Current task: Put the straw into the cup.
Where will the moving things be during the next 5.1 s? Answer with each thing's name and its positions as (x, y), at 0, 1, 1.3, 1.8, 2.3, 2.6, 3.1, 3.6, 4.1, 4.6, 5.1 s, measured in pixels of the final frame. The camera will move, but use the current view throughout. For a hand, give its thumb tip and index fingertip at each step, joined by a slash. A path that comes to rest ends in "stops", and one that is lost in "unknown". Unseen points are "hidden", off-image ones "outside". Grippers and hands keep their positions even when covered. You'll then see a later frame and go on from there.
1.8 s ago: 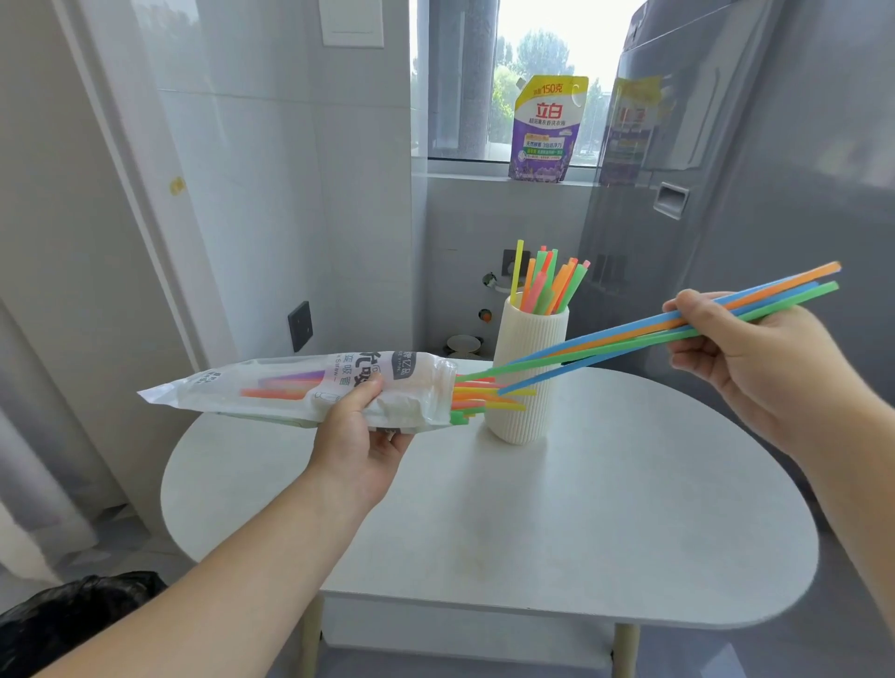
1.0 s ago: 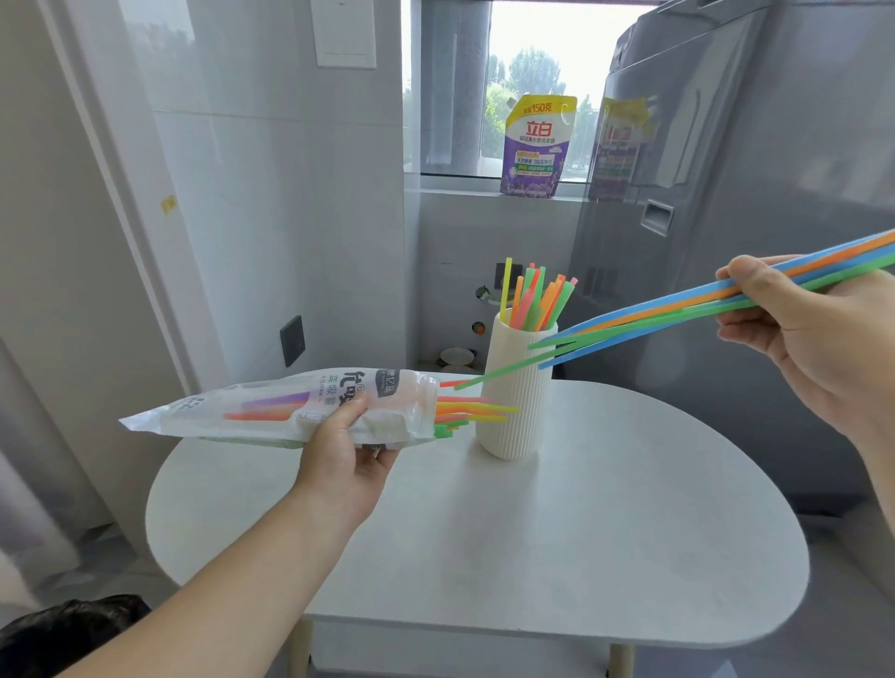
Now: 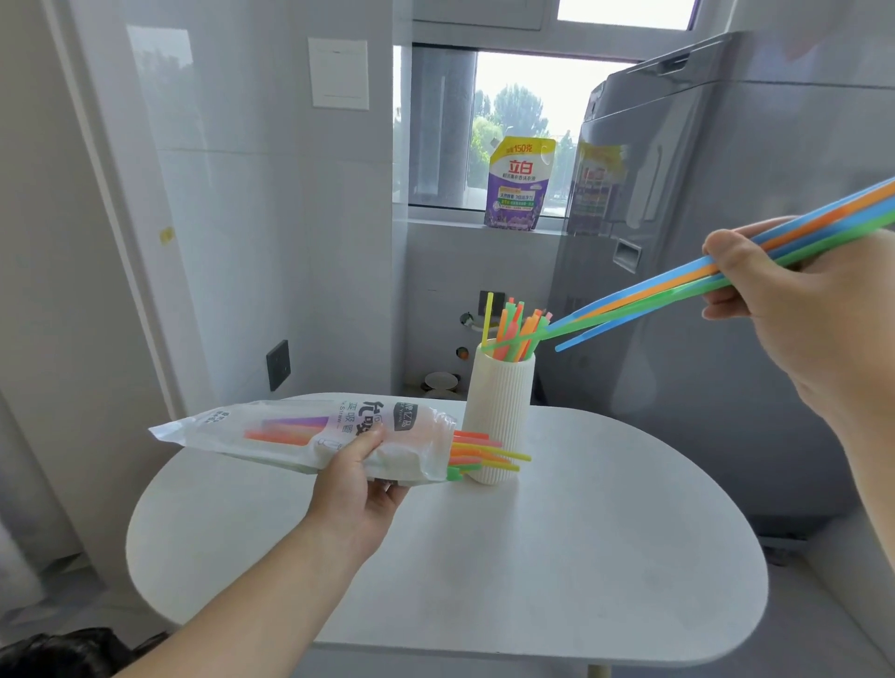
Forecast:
translucent plastic straw bag: (316, 436) (334, 436) (335, 437) (333, 440) (333, 435) (332, 437) (322, 429) (339, 427) (324, 427) (331, 438) (334, 438)
bunch of blue, green and orange straws: (695, 277) (645, 244) (585, 249) (543, 285) (508, 340) stops
bunch of red, pink and yellow straws: hidden hidden hidden hidden hidden hidden hidden (490, 475) (485, 467) (492, 428) (490, 420)
left hand: (393, 423)/(389, 413) (416, 428)/(412, 415) (415, 429)/(411, 416) (409, 429)/(402, 416) (408, 430)/(401, 417) (406, 431)/(399, 417) (397, 423)/(389, 407) (414, 430)/(409, 411) (402, 426)/(395, 407) (406, 430)/(400, 413) (409, 427)/(407, 415)
right hand: (723, 216)/(721, 241) (626, 210)/(624, 225) (557, 225)/(574, 230) (522, 258)/(550, 261) (496, 275)/(544, 214) (495, 323)/(505, 302) (548, 376)/(541, 415) (495, 451)/(487, 470) (511, 459)/(501, 467) (550, 403)/(544, 418) (535, 398)/(521, 403)

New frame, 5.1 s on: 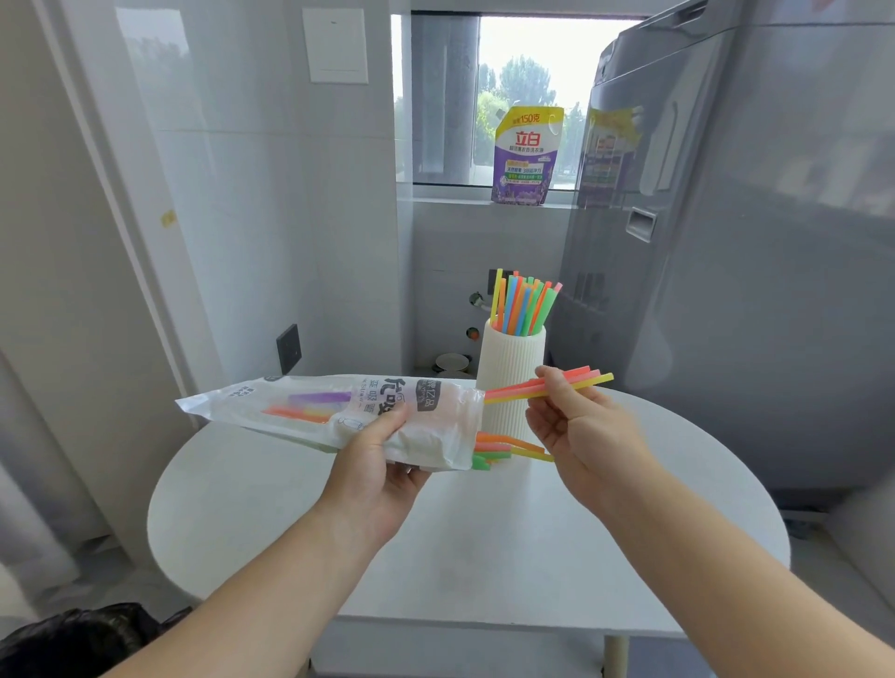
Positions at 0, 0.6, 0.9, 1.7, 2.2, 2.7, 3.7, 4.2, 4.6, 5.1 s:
translucent plastic straw bag: (343, 415) (317, 418) (330, 415) (338, 416) (340, 416) (341, 417) (344, 417) (346, 415) (344, 416) (333, 405)
bunch of red, pink and yellow straws: (501, 394) (624, 278) (630, 249) (619, 239) (585, 228) (606, 227) (557, 266) (526, 312) stops
left hand: (418, 403)/(415, 392) (396, 404)/(393, 391) (407, 408)/(402, 392) (410, 408)/(399, 391) (412, 410)/(404, 391) (411, 411)/(405, 392) (413, 413)/(405, 394) (414, 413)/(406, 393) (413, 412)/(402, 392) (410, 402)/(403, 383)
right hand: (547, 370)/(532, 377) (678, 237)/(662, 250) (671, 203)/(658, 213) (645, 186)/(640, 187) (606, 164)/(599, 166) (646, 159)/(640, 173) (565, 210)/(567, 218) (521, 277)/(546, 217) (524, 289)/(544, 240) (493, 441)/(483, 451)

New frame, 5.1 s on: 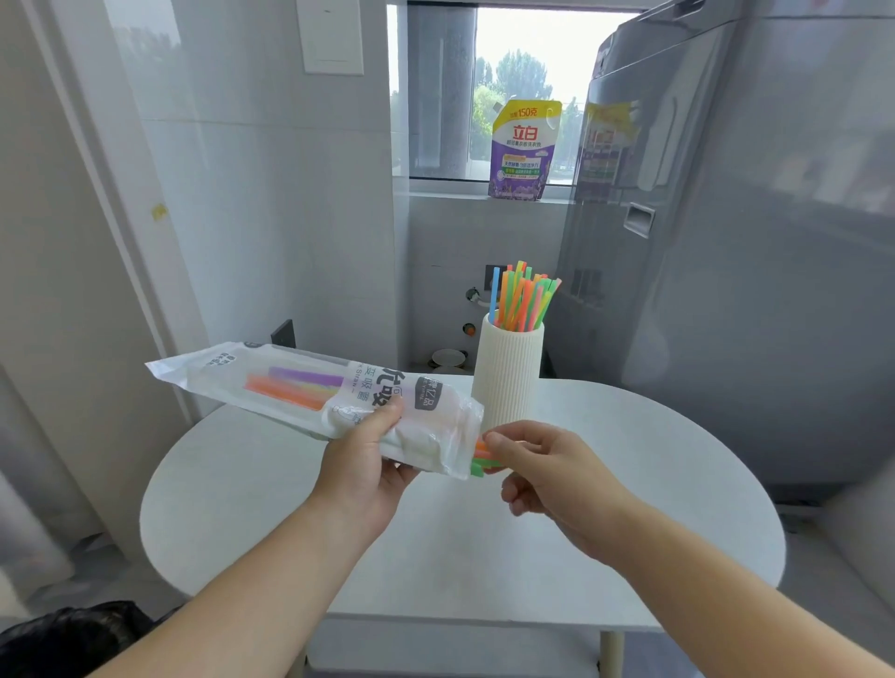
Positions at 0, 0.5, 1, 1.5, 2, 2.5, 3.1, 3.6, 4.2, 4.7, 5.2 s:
translucent plastic straw bag: (329, 401) (319, 404) (316, 403) (327, 399) (328, 396) (321, 403) (326, 410) (324, 411) (325, 411) (299, 412) (297, 412)
bunch of orange, pink, yellow and green straws: (482, 453) (482, 439) (486, 429) (496, 437) (499, 438) (493, 424) (494, 417) (507, 403) (509, 401) (584, 329) (665, 243)
left hand: (407, 398)/(400, 379) (397, 398)/(390, 380) (395, 396)/(387, 383) (404, 394)/(397, 374) (408, 395)/(401, 375) (401, 395)/(395, 380) (405, 397)/(400, 381) (402, 397)/(401, 387) (402, 395)/(400, 385) (378, 393)/(375, 382) (375, 393)/(371, 382)
right hand: (491, 437)/(481, 448) (505, 435)/(507, 441) (515, 421)/(515, 415) (512, 420)/(505, 411) (527, 432)/(521, 440) (530, 407)/(532, 416) (524, 390)/(511, 401) (571, 372)/(561, 393) (534, 371)/(519, 384) (616, 282)/(593, 310) (694, 190)/(668, 222)

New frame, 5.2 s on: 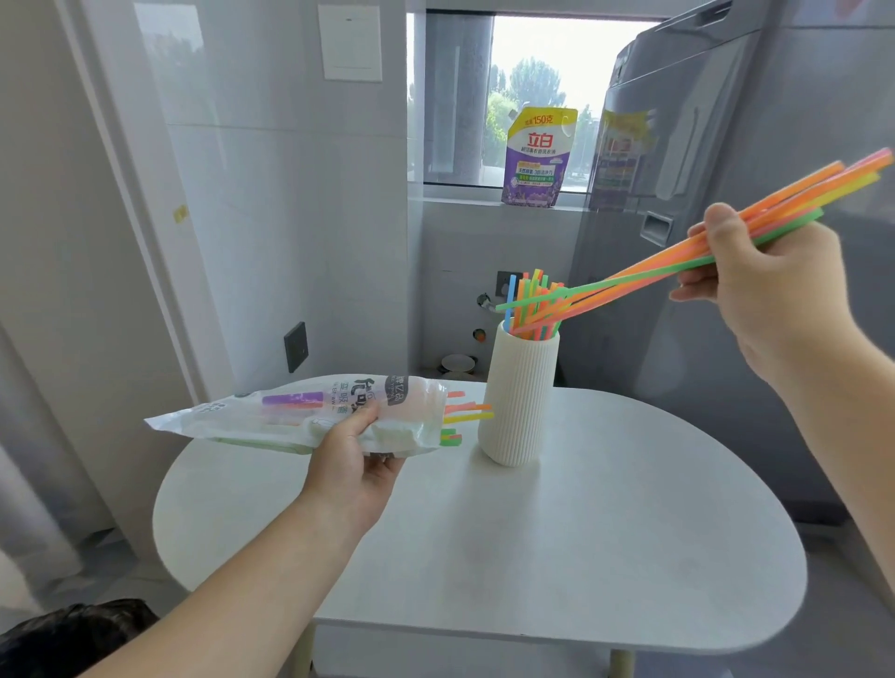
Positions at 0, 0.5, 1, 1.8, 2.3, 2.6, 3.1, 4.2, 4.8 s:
translucent plastic straw bag: (310, 417) (317, 416) (324, 415) (328, 416) (330, 416) (332, 416) (339, 417) stops
bunch of orange, pink, yellow and green straws: (688, 254) (665, 243) (661, 237) (647, 237) (666, 243) (662, 238) (671, 238) (561, 259) (539, 317)
left hand: (389, 399)/(385, 388) (398, 402)/(392, 387) (402, 403)/(395, 389) (404, 407)/(394, 388) (404, 407)/(397, 391) (409, 408)/(402, 391) stops
right hand: (718, 202)/(691, 233) (679, 194)/(671, 229) (678, 179)/(677, 214) (665, 184)/(667, 216) (699, 188)/(714, 207) (686, 181)/(693, 205) (685, 186)/(688, 211) (543, 234)/(560, 260) (514, 270)/(525, 254)

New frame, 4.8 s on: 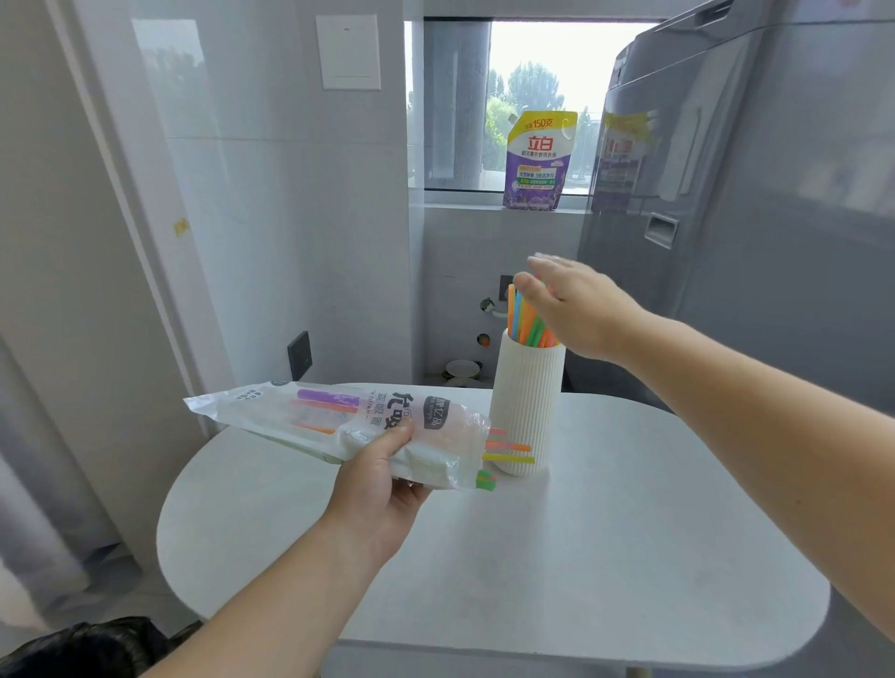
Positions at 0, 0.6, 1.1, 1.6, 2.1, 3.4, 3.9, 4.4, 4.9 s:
translucent plastic straw bag: (348, 431) (360, 404) (365, 382) (353, 419) (354, 425) (358, 431) (339, 431) (324, 432) (352, 432)
bunch of purple, orange and yellow straws: hidden hidden (525, 494) (503, 456) (506, 451) (514, 412) (539, 399) (640, 325) (677, 258)
left hand: (421, 422)/(412, 400) (436, 414)/(436, 396) (450, 414)/(439, 384) (427, 420)/(422, 404) (426, 422)/(423, 408) (436, 419)/(434, 406) (416, 417)/(414, 406) (401, 417)/(396, 403) (426, 423)/(422, 407)
right hand: (519, 276)/(529, 260) (556, 419)/(517, 451) (518, 469)/(505, 483) (518, 442)/(508, 461) (528, 438)/(515, 460) (561, 386)/(545, 404) (589, 364)/(576, 382) (680, 273)/(669, 297) (720, 197)/(710, 232)

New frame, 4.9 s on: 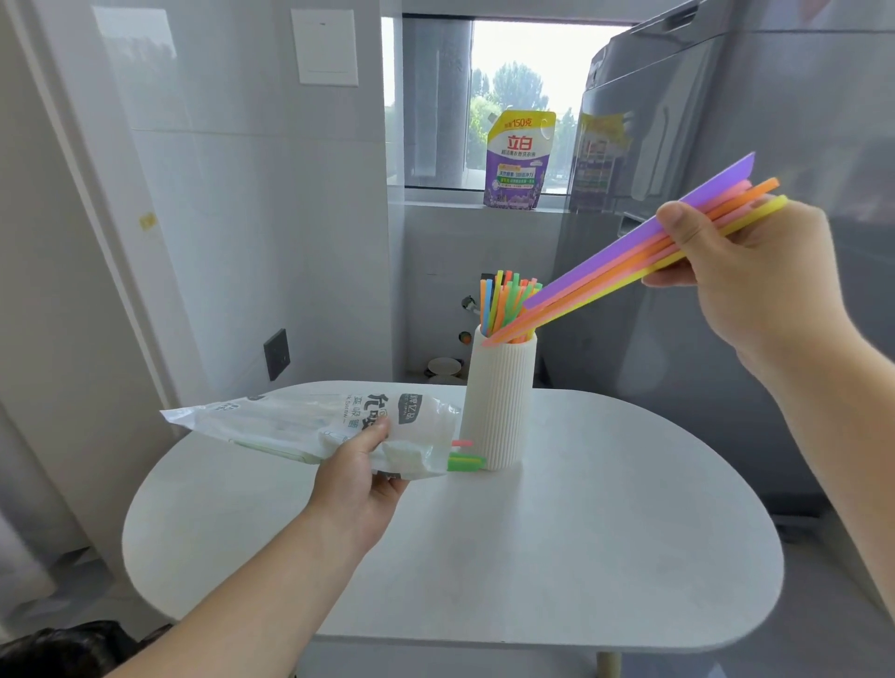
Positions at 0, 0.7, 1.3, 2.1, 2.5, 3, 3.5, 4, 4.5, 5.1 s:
translucent plastic straw bag: (323, 428) (323, 429) (324, 428) (324, 428) (327, 427) (329, 425) (329, 424) (326, 424) (334, 364) (341, 341)
bunch of purple, orange and yellow straws: (633, 254) (613, 229) (594, 240) (599, 252) (562, 252) (518, 288) (503, 319) stops
left hand: (398, 418)/(395, 403) (395, 420)/(390, 403) (395, 419)/(391, 402) (397, 422)/(393, 403) (399, 422)/(394, 403) (400, 423)/(397, 404) (399, 422)/(396, 403) (396, 421)/(393, 403) (432, 405)/(429, 378) (444, 419)/(443, 400)
right hand: (673, 196)/(663, 230) (639, 157)/(644, 185) (620, 177)/(634, 199) (620, 210)/(617, 224) (568, 200)/(573, 213) (505, 256)/(543, 276) (493, 295)/(501, 254) (522, 289)/(525, 292) (509, 433)/(464, 456) (517, 443)/(461, 459)

